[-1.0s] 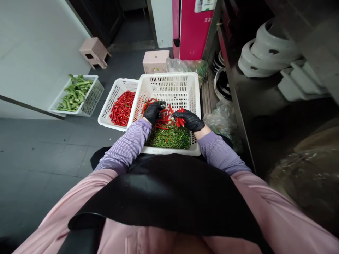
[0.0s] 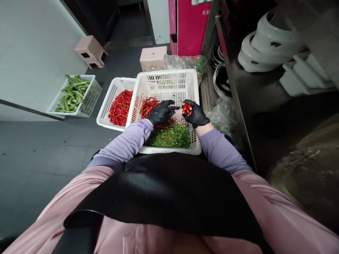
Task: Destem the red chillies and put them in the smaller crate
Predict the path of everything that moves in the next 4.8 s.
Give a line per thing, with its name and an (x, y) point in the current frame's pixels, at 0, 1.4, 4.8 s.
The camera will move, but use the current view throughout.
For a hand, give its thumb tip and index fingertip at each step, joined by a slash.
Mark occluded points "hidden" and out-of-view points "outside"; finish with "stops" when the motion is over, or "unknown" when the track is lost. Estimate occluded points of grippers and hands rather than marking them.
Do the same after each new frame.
bunch of red chillies: (187, 109) (180, 113) hidden
left hand: (174, 116)/(176, 114) (172, 115)/(167, 115) (169, 121)/(169, 119)
right hand: (179, 98)/(186, 103) (171, 107)/(177, 109) unknown

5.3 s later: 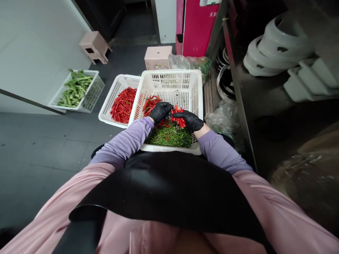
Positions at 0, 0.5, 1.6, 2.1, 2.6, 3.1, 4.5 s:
bunch of red chillies: (179, 117) (181, 114) hidden (181, 116) (178, 119) (181, 117) (183, 111)
left hand: (174, 105)/(174, 112) (159, 121)/(162, 118) (180, 116)/(176, 120) (177, 117)/(169, 123) (167, 96)/(166, 104) (174, 100)/(173, 112) (176, 109)/(168, 116)

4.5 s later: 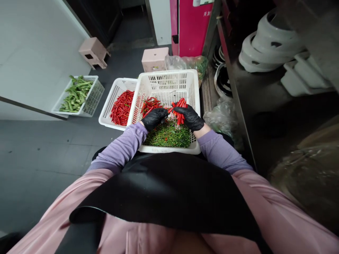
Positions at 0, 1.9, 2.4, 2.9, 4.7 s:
bunch of red chillies: (180, 111) (121, 93) hidden hidden hidden
bunch of red chillies: hidden hidden hidden (160, 127) (169, 123)
left hand: (172, 110)/(165, 117) (163, 135)/(163, 134) (149, 117)/(145, 127) (160, 119)/(155, 128) unknown
right hand: (173, 107)/(173, 106) (104, 84)/(114, 85) (148, 106)/(150, 107) (160, 127)/(165, 132) (167, 122)/(169, 124)

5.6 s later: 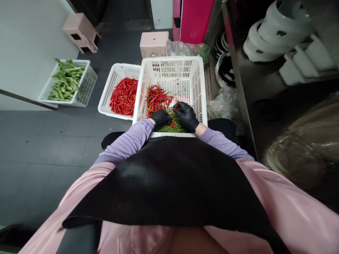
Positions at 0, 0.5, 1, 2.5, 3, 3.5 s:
bunch of red chillies: (178, 108) (186, 111) (182, 110) (193, 96) (190, 96) (189, 98)
left hand: (175, 119)/(169, 123) (173, 131)/(169, 129) (173, 124)/(170, 125) (168, 107)/(167, 106) unknown
right hand: (169, 107)/(176, 109) (177, 112)/(186, 114) (176, 109)/(181, 113) (182, 86)/(189, 94) (182, 85)/(187, 93) (180, 92)/(186, 96)

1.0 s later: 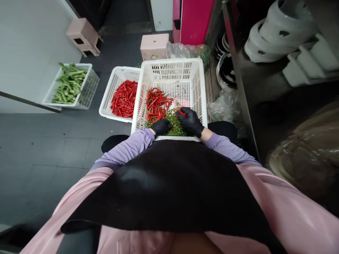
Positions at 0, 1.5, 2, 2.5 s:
bunch of red chillies: (182, 112) (193, 98) (190, 98) (189, 100)
left hand: (173, 126)/(170, 127) (168, 108)/(167, 108) unknown
right hand: (175, 111)/(180, 115) (182, 88)/(189, 97) (181, 88)/(187, 95) (180, 94)/(186, 98)

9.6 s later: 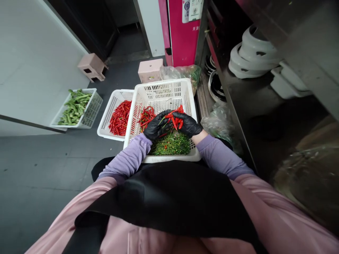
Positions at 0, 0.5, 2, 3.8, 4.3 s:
bunch of red chillies: (177, 119) (175, 121) (177, 120) (175, 125) hidden
left hand: (171, 119)/(170, 112) (173, 115)/(168, 121) (172, 123)/(170, 119) unknown
right hand: (169, 112)/(166, 112) (167, 118)/(169, 118) (169, 117)/(171, 116) (166, 126)/(170, 124) unknown

